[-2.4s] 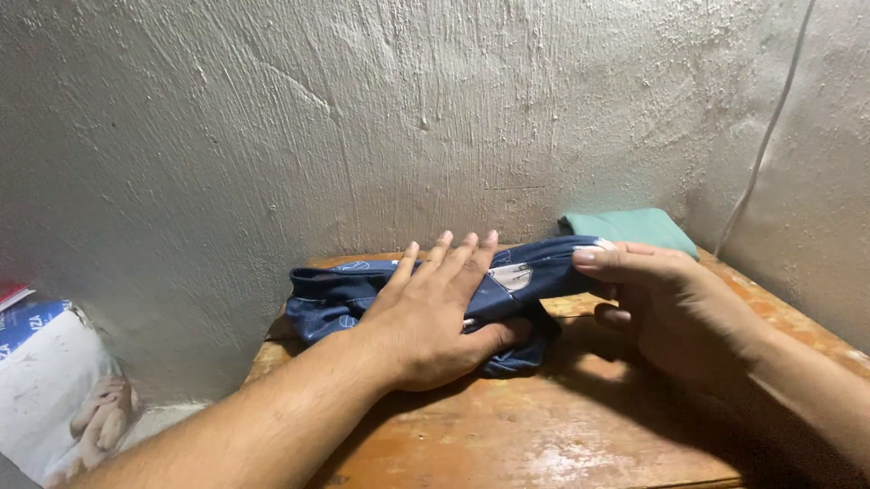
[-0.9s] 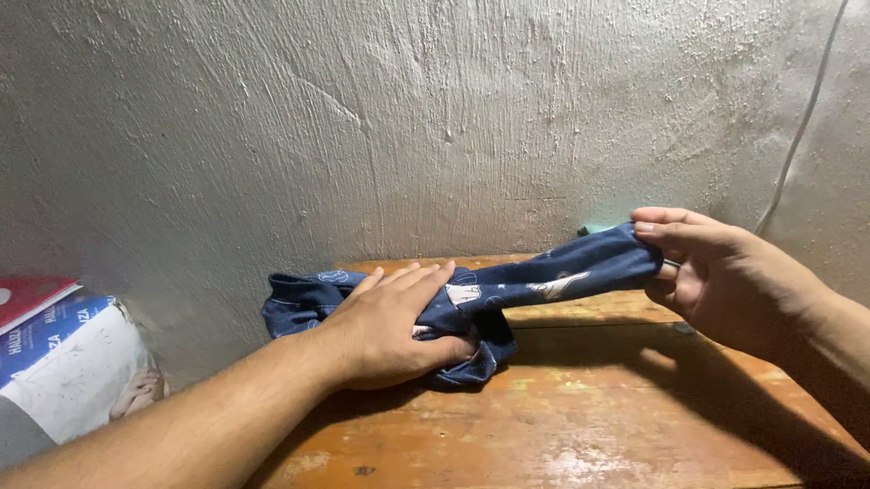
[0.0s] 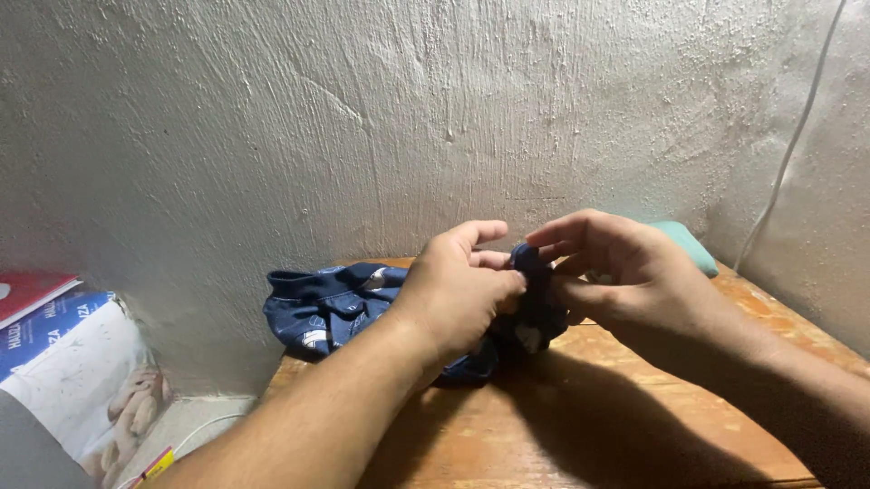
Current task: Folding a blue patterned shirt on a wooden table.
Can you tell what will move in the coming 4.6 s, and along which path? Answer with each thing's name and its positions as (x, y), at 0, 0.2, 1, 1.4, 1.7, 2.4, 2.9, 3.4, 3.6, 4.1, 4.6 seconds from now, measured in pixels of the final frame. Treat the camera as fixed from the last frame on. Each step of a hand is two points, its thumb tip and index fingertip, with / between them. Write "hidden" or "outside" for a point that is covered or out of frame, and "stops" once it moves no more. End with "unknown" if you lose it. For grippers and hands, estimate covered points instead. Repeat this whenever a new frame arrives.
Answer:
blue bear-patterned shirt: (387, 302) (382, 303) (387, 311) (466, 311) (451, 310) (442, 296) (480, 291) (409, 320) (413, 312) (430, 304) (454, 297)
left hand: (521, 284)/(505, 230) (520, 276)/(501, 236) (524, 274)/(517, 254) (476, 233)/(470, 219) (407, 262)/(405, 246) (370, 250)/(364, 235) (492, 336)/(474, 232) (453, 276)/(447, 263) (410, 260)/(407, 266) (370, 231)/(384, 239) (342, 196)/(375, 214)
right hand: (556, 286)/(532, 246) (548, 280)/(538, 253) (574, 258)/(565, 245) (658, 243)/(659, 240) (677, 268)/(679, 246) (663, 238)/(651, 242) (542, 246)/(522, 250) (474, 279)/(443, 290) (516, 252)/(498, 262) (507, 321)/(494, 293) (622, 232)/(618, 235)

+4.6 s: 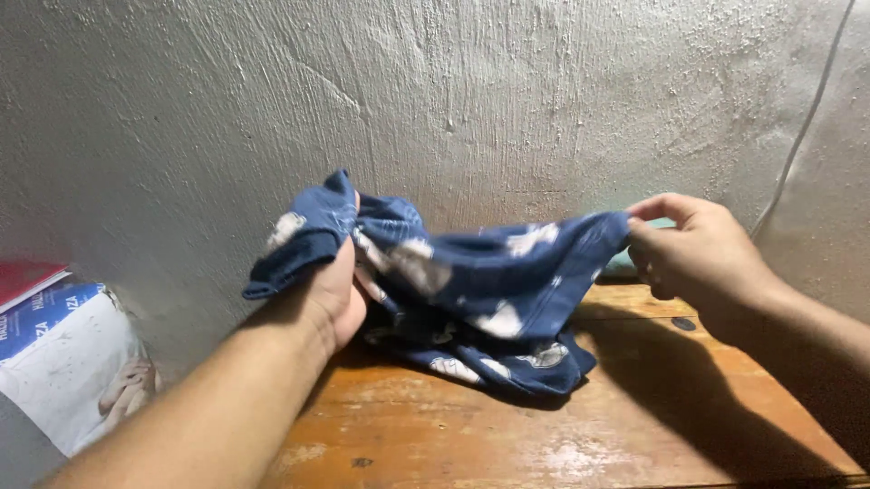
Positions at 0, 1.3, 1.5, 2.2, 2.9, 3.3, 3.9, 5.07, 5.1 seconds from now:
blue bear-patterned shirt: (455, 292) (481, 303) (497, 307) (509, 310) (494, 292) (502, 275) (483, 269) (495, 301) (496, 302)
left hand: (343, 188)/(376, 207) (379, 263)/(376, 212) (420, 277)/(434, 211) (419, 309)/(451, 258) (427, 310)/(415, 286) (441, 290)/(425, 268) (394, 239)/(397, 226) (399, 290)/(379, 290) (399, 289)/(379, 291)
right hand: (627, 228)/(623, 231) (658, 261)/(659, 261) (659, 267)/(675, 287) (599, 334)/(595, 321) (573, 265)/(580, 274) (579, 220)/(579, 229) (603, 187)/(606, 197) (611, 215)/(624, 254) (608, 219)/(624, 267)

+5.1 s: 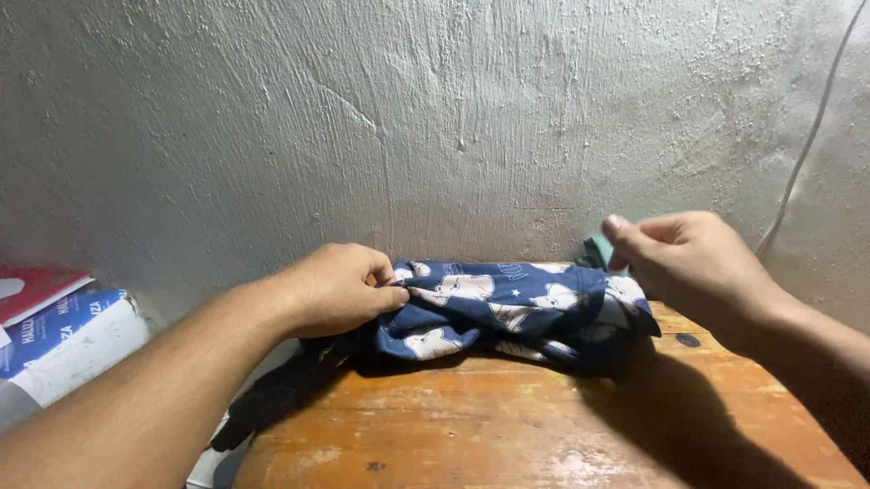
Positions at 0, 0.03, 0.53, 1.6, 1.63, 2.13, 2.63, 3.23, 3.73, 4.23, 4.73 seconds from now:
blue bear-patterned shirt: (496, 312) (497, 313) (485, 313) (491, 261) (491, 260) (487, 257) (478, 249) (487, 312) (472, 280) (447, 183) (451, 176)
left hand: (404, 300)/(385, 300) (404, 299)/(385, 301) (409, 300)/(391, 294) (407, 226)/(375, 228) (407, 224)/(375, 225) (401, 221)/(380, 203) (373, 200)/(379, 173) (431, 276)/(452, 301) (419, 245)/(434, 239) (368, 137)/(346, 85) (343, 52)/(334, 56)
right hand: (606, 230)/(620, 268) (604, 234)/(619, 281) (571, 311)/(597, 338) (646, 180)/(624, 172) (647, 180)/(621, 174) (630, 190)/(632, 190) (650, 148)/(648, 150) (599, 261)/(566, 278) (579, 235)/(554, 252) (618, 123)/(613, 126) (651, 83)/(641, 83)

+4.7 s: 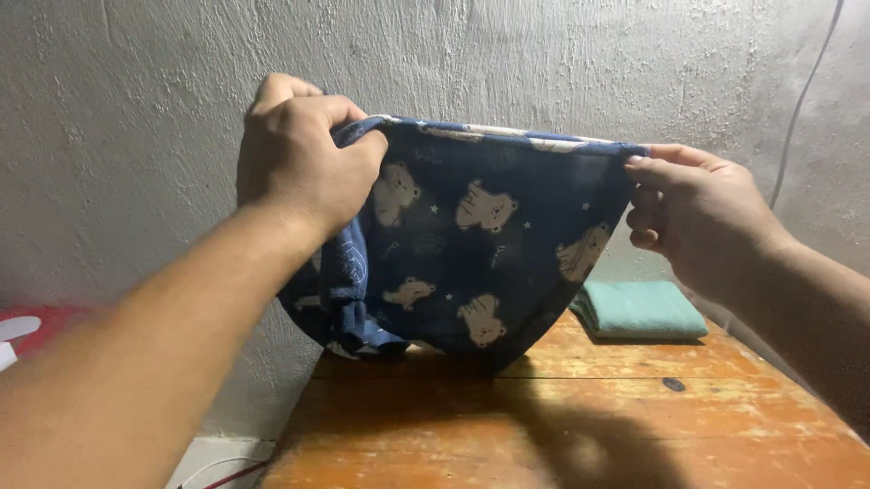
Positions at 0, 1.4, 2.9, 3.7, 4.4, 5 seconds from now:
blue bear-patterned shirt: (455, 238) (481, 274) (514, 416) (517, 426) (505, 428) (503, 425)
left hand: (368, 134)/(360, 137) (403, 173)/(393, 181) (396, 294)/(387, 308) (440, 438)/(428, 336) (344, 467)/(336, 356) (412, 381)/(374, 391)
right hand: (630, 166)/(621, 165) (681, 167)/(650, 172) (646, 308)/(648, 363) (565, 392)/(578, 390) (568, 450)/(580, 406) (565, 449)/(580, 405)

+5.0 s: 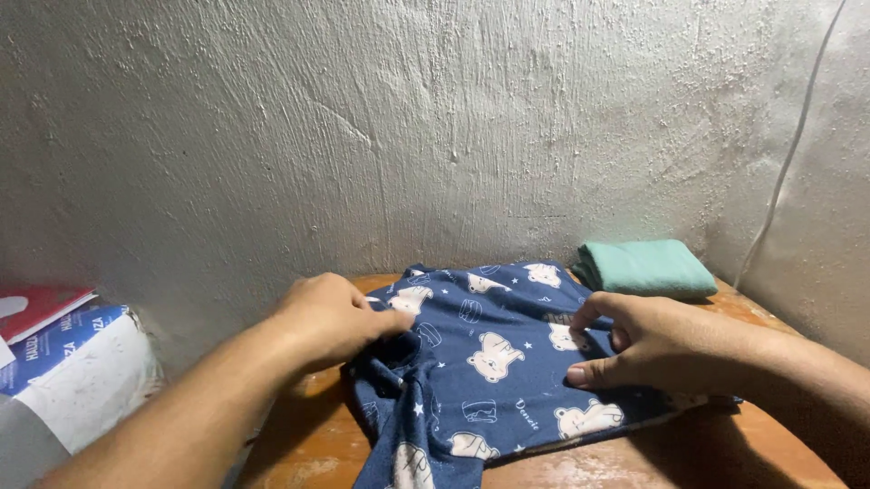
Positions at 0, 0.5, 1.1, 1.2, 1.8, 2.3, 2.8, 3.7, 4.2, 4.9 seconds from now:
blue bear-patterned shirt: (503, 364) (505, 365) (507, 366) (509, 364) (518, 361) (515, 345) (508, 325) (572, 368) (526, 348) (514, 374)
left hand: (406, 324)/(368, 337) (437, 364)/(427, 320) (440, 337)/(433, 302) (454, 336)/(454, 300) (480, 460)/(477, 390) (477, 400)/(478, 361) (464, 352)/(452, 344) (465, 306)/(480, 345) (381, 173)/(372, 210) (429, 336)/(438, 317)
right hand: (567, 383)/(582, 339) (568, 382)/(582, 339) (568, 384)/(584, 340) (572, 384)/(586, 345) (603, 393)/(591, 376) (620, 401)/(600, 376) (621, 384)/(603, 356) (633, 263)/(620, 277) (612, 204)/(616, 194) (560, 368)/(555, 335)

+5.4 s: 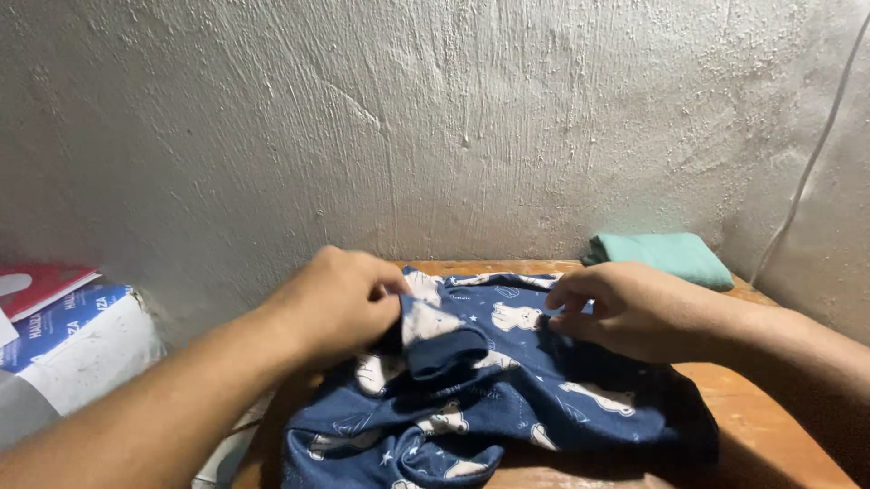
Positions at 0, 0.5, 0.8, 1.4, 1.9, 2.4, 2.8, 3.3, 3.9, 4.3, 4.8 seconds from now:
blue bear-patterned shirt: (496, 369) (478, 365) (480, 361) (475, 345) (497, 339) (497, 339) (501, 346) (504, 336) (510, 352) (513, 354) (506, 345)
left hand: (391, 303)/(406, 291) (370, 228)/(355, 209) (453, 307)/(433, 277) (452, 304)/(420, 267) (440, 324)/(435, 270) (390, 361)/(327, 346) (377, 349)/(350, 378) (356, 261)/(366, 300) (356, 355)/(340, 333) (389, 353)/(373, 313) (488, 357)/(445, 297)
right hand: (545, 332)/(543, 316) (542, 318)/(537, 305) (525, 322)/(523, 292) (526, 298)/(514, 273) (597, 300)/(590, 292) (671, 410)/(718, 421) (665, 396)/(684, 395) (712, 315)/(712, 340) (712, 408)/(686, 362) (711, 371)/(692, 349) (568, 346)/(557, 303)

